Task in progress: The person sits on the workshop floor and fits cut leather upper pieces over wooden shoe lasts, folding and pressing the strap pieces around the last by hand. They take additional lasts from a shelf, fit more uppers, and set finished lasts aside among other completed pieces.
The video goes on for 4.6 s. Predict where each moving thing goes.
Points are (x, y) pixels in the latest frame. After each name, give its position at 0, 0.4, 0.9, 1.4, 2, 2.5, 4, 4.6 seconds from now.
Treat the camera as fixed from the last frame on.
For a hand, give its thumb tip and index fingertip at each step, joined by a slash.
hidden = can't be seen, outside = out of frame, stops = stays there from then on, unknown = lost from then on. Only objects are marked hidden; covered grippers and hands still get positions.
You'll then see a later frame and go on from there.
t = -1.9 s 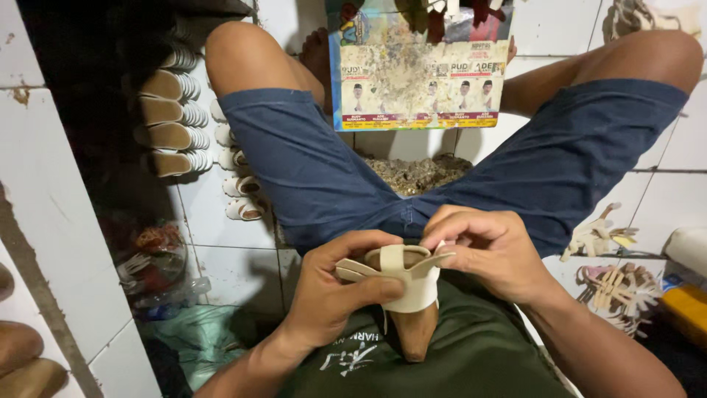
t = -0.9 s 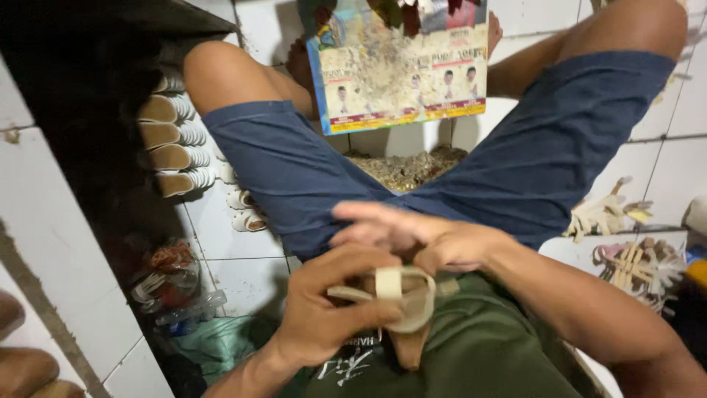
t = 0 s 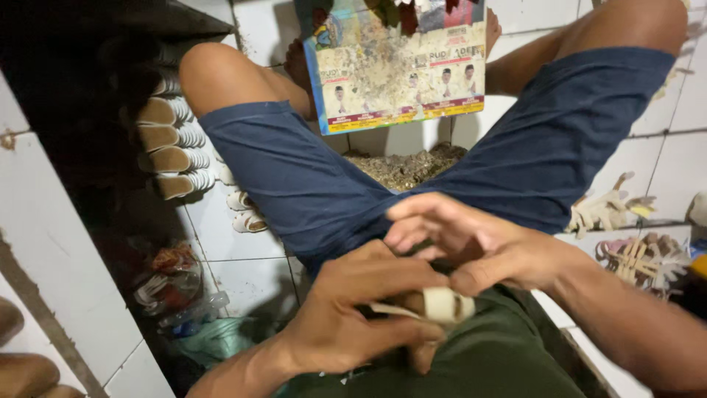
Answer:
wooden shoe last with cream leather upper: (433, 318) (439, 296) (441, 305) (435, 305) (441, 322) (414, 235) (383, 81) (393, 84)
cream leather heel strap piece: hidden hidden hidden hidden hidden hidden outside (657, 128)
left hand: (430, 331)/(437, 282) (446, 295)/(411, 245) (414, 273)/(432, 241) (403, 313)/(403, 286) (430, 292)/(465, 270) (407, 242)/(402, 204) (418, 99)/(396, 54) (408, 92)/(386, 53)
right hand: (452, 295)/(404, 231) (470, 291)/(479, 174) (462, 301)/(465, 183) (460, 299)/(462, 184) (463, 343)/(473, 225) (446, 234)/(454, 168) (611, 121)/(651, 104) (616, 121)/(626, 107)

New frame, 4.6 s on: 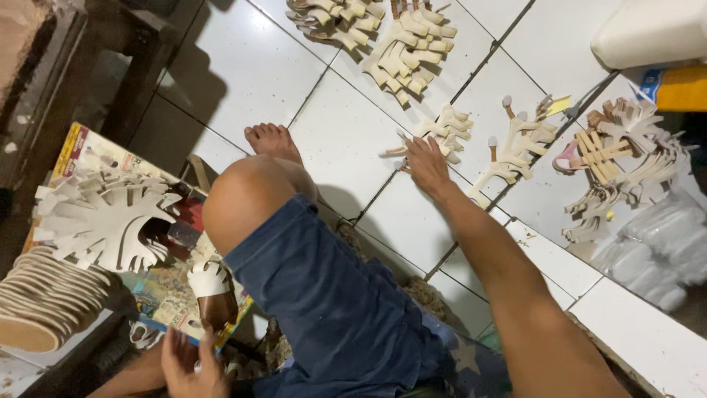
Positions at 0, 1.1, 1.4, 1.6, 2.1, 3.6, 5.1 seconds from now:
wooden shoe last with cream leather upper: (213, 290) (213, 290) (213, 290) (213, 290) (213, 290) hidden (140, 323)
cream leather heel strap piece: (418, 147) outside outside outside outside outside outside
left hand: (204, 325)/(163, 318) outside outside outside outside outside outside/(69, 387)
right hand: (397, 151)/(393, 134) outside outside outside outside outside outside

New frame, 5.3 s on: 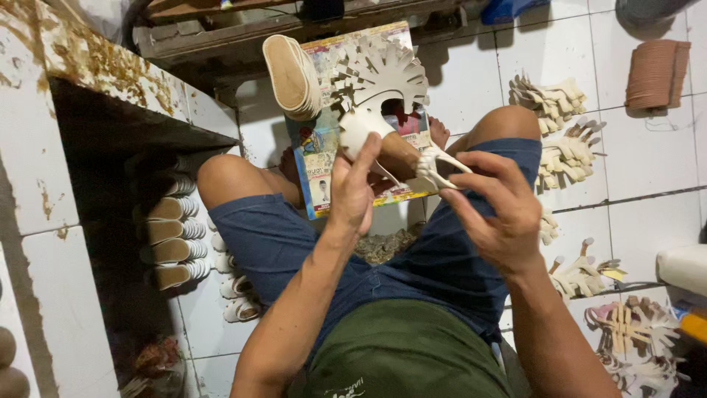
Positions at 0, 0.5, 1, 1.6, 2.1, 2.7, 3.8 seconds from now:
wooden shoe last with cream leather upper: (379, 144) (396, 166) (406, 180) (411, 177) (410, 191) (428, 186) (504, 164)
cream leather heel strap piece: (433, 169) (420, 171) (432, 183) (430, 181) (434, 195) (450, 192) hidden
left hand: (373, 141)/(385, 135) (407, 180)/(402, 155) (417, 204)/(406, 169) (407, 190)/(409, 169) (420, 216)/(410, 181) (440, 218)/(422, 178) (512, 179)/(503, 159)
right hand: (444, 191)/(456, 177) (426, 199)/(431, 161) (427, 227)/(447, 184) (438, 211)/(448, 176) (432, 231)/(449, 199) (449, 224)/(466, 190) (516, 172)/(520, 146)

